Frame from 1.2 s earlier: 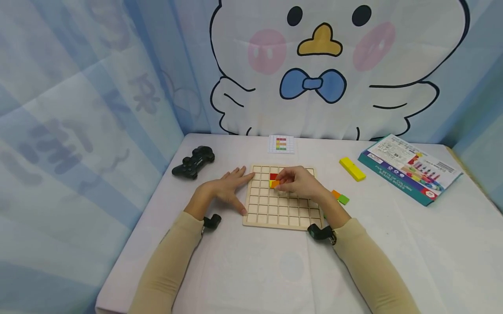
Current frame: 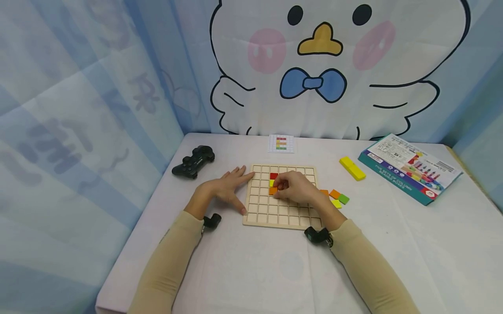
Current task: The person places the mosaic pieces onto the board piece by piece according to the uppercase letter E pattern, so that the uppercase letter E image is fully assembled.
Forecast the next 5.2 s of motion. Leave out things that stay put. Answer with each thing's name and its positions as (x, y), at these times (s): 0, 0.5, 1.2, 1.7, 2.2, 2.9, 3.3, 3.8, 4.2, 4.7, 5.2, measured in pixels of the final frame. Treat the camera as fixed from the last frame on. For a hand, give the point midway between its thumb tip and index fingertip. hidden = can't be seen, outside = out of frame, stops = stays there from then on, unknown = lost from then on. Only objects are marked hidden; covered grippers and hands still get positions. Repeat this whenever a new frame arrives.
right hand: (275, 192) (275, 193) (286, 185) (299, 178) (314, 178) (322, 190) stops

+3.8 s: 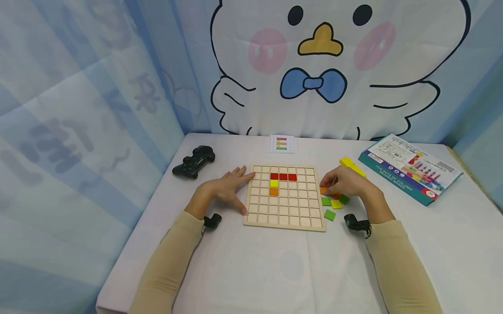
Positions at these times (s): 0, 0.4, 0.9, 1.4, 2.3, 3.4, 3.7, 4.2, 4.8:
orange square tile: (324, 190) (323, 189) (323, 189) (324, 190) (307, 177) (287, 183) (285, 187) (283, 192) (283, 191)
right hand: (322, 190) (322, 189) (320, 188) (319, 189) (307, 176) (289, 184) (286, 188) (285, 192) (285, 193)

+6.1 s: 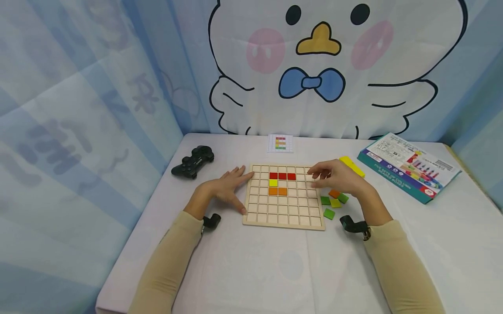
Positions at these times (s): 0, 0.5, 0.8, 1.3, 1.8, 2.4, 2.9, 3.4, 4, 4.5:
orange square tile: (334, 194) (334, 194) (334, 194) (334, 193) (333, 192) (332, 191) (330, 186) (326, 179) (315, 177) (306, 181)
right hand: (311, 179) (326, 179) (331, 183) (333, 190) (332, 191) (331, 191) (328, 185) (324, 177) (316, 178) (307, 181)

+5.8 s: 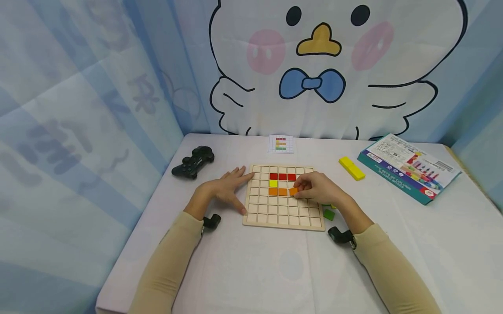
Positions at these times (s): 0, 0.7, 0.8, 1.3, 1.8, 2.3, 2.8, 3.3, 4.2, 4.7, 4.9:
yellow square tile: (333, 207) (333, 207) (333, 207) (333, 207) (333, 207) (333, 207) (333, 207) (335, 203) (334, 203) (327, 196) (324, 194)
right hand: (296, 192) (295, 193) (295, 193) (295, 193) (300, 188) (312, 186) (326, 192) (333, 203) (333, 204) (326, 194) (323, 191)

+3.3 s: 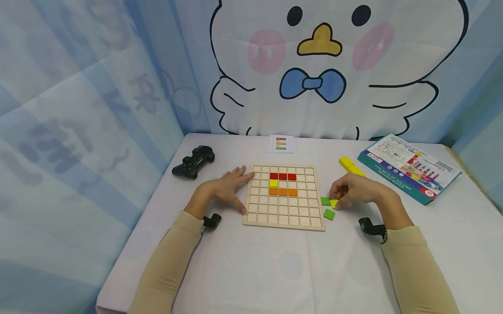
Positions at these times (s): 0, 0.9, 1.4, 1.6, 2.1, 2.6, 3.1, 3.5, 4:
yellow square tile: (335, 203) (334, 203) (328, 196) (325, 194) (316, 189) (305, 187) (297, 185) (284, 181) (275, 186)
right hand: (333, 203) (334, 204) (327, 194) (323, 191) (315, 187) (307, 186) (300, 185) (288, 182) (279, 187)

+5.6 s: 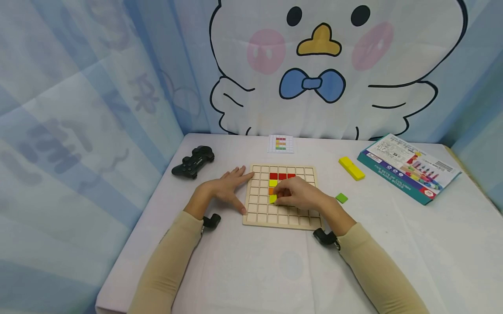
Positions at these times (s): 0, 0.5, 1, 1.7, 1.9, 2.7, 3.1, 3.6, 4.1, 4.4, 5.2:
green square tile: (328, 214) (328, 214) (328, 214) (328, 214) (328, 214) (328, 214) (328, 214) (329, 214) (327, 213) (319, 202) (307, 189)
right hand: (275, 199) (274, 200) (277, 195) (301, 185) (310, 183) (326, 203) (329, 212) (329, 213) (331, 211) (322, 199) (308, 187)

